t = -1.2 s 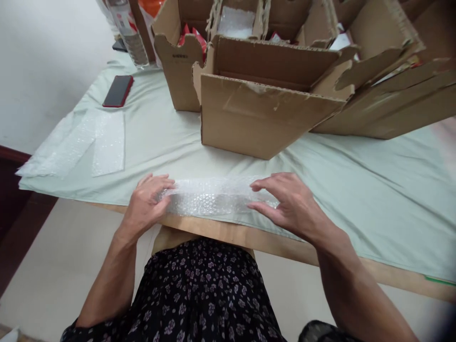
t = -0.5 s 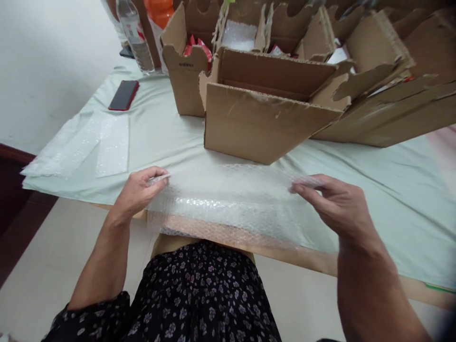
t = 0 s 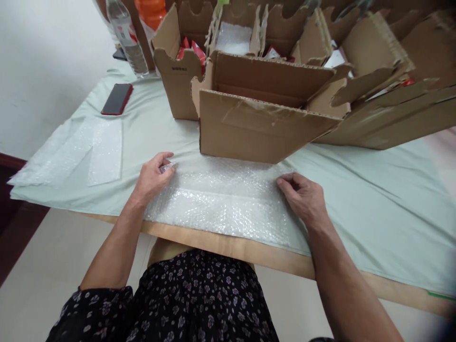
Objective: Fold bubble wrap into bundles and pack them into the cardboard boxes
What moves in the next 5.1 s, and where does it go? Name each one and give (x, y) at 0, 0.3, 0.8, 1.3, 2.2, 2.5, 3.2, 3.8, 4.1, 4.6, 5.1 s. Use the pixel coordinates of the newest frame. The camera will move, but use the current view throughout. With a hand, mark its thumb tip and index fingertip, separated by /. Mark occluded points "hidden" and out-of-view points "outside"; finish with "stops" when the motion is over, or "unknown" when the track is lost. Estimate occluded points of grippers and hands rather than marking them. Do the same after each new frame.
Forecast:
clear bubble wrap sheet: (222, 201) (226, 200) (228, 200) (228, 200) (220, 193) (220, 195) (217, 194) (216, 194) (217, 194) (223, 196) (221, 196)
left hand: (173, 167)/(174, 156) (173, 169)/(174, 155) (200, 157)/(195, 127) (208, 165)/(205, 132) (211, 210)/(220, 196) (182, 198)/(179, 179) (195, 182)/(190, 164) (195, 182)/(191, 165) (200, 186)/(198, 168) (195, 183)/(189, 167) (197, 198)/(195, 179)
right hand: (279, 181)/(277, 183) (280, 181)/(279, 179) (270, 167)/(278, 150) (267, 169)/(273, 154) (231, 209)/(225, 194) (262, 206)/(263, 188) (237, 192)/(236, 174) (224, 187)/(224, 170) (224, 184)/(224, 168) (256, 185)/(258, 169) (247, 202)/(245, 185)

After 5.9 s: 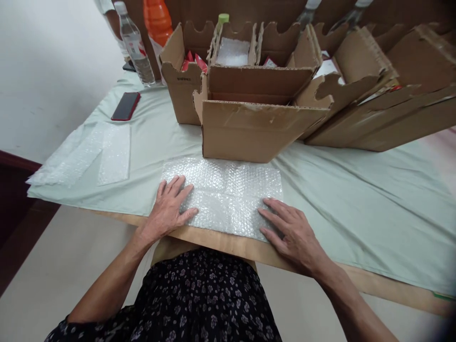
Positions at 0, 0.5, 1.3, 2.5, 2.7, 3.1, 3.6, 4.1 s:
clear bubble wrap sheet: (224, 197) (223, 195) (224, 197) (211, 198) (213, 194) (216, 188) (220, 187) (220, 189)
left hand: (195, 207)/(192, 187) (194, 210)/(191, 189) (182, 229)/(190, 204) (147, 188)/(147, 189) (148, 187)/(146, 191) (158, 175)/(152, 183) (161, 183)/(156, 179) (159, 182)/(156, 175)
right hand: (262, 225)/(256, 211) (264, 218)/(258, 214) (270, 211)/(272, 217) (265, 226)/(257, 222) (267, 219)/(263, 219) (275, 209)/(274, 199) (277, 202)/(277, 191) (275, 202)/(278, 189)

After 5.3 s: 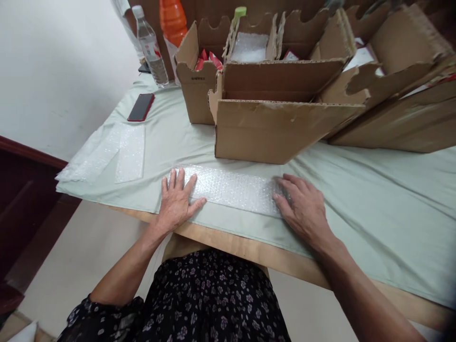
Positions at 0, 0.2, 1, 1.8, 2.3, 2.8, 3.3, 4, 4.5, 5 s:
clear bubble wrap sheet: (232, 190) (233, 192) (244, 213) (241, 218) (235, 230) (208, 193) (199, 188) (197, 174) (194, 180) (196, 182)
left hand: (204, 198)/(195, 176) (204, 199)/(195, 177) (200, 196)/(203, 180) (192, 199)/(199, 184) (188, 183)/(199, 182) (186, 151)/(197, 146) (186, 210)/(201, 203) (188, 202)/(189, 195) (182, 201)/(187, 190) (187, 202)/(189, 194)
right hand: (274, 194)/(273, 183) (275, 193)/(276, 189) (296, 232)/(290, 212) (292, 254)/(283, 227) (276, 285)/(260, 274) (218, 257)/(208, 236) (210, 250)/(200, 231) (212, 209)/(204, 201) (211, 200)/(208, 194) (205, 201)/(201, 197)

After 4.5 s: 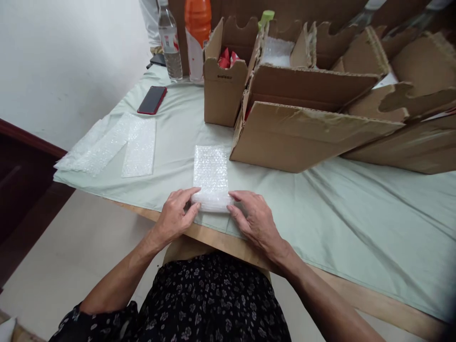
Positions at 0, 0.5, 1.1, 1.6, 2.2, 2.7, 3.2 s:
clear bubble wrap sheet: (211, 182) (212, 184) (214, 195) (219, 187) (234, 217) (264, 231) (408, 45)
left hand: (197, 202)/(202, 191) (203, 205)/(205, 197) (204, 205)/(208, 193) (198, 192)/(191, 175) (229, 213)/(219, 176) (251, 197)/(259, 165) (246, 136)/(259, 129)
right hand: (229, 205)/(225, 198) (221, 205)/(216, 200) (222, 205)/(215, 196) (228, 193)/(221, 184) (234, 218)/(226, 192) (281, 222)/(274, 218) (404, 49)/(423, 22)

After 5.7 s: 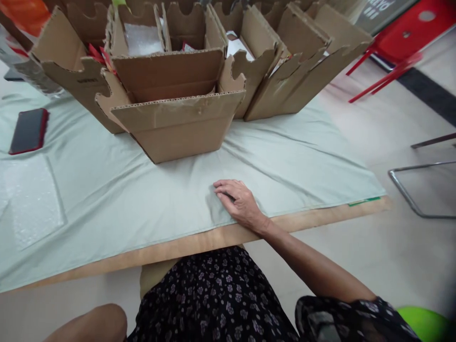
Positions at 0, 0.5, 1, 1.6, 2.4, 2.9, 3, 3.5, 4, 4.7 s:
clear bubble wrap sheet: hidden hidden hidden (148, 163) (110, 206) hidden hidden hidden hidden hidden
open cardboard box with snack packets: (178, 113) (178, 113) (178, 113) (172, 141) (121, 172) (18, 160) (20, 159) (26, 138) (31, 88) (36, 84)
right hand: (219, 193)/(214, 195) (219, 194)/(214, 197) (232, 182)/(225, 176) (198, 168)/(200, 151) (166, 186)/(166, 158) (85, 137)/(57, 94) (90, 133)/(53, 90) (108, 143)/(90, 126) (116, 144)/(105, 143) (116, 147)/(106, 149)

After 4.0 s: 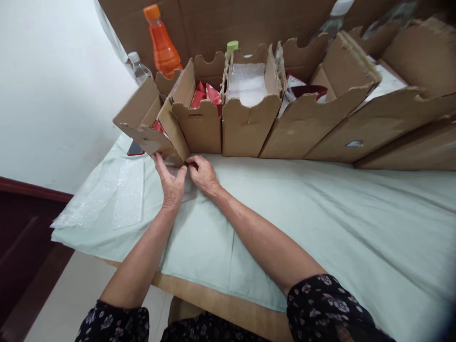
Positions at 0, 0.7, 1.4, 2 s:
left hand: (183, 168)/(158, 150) (184, 153)/(176, 149) (184, 157)/(179, 150) (213, 239)/(210, 217)
right hand: (190, 167)/(182, 164) (189, 169)/(181, 169) (190, 167)/(183, 170) (212, 260)/(210, 234)

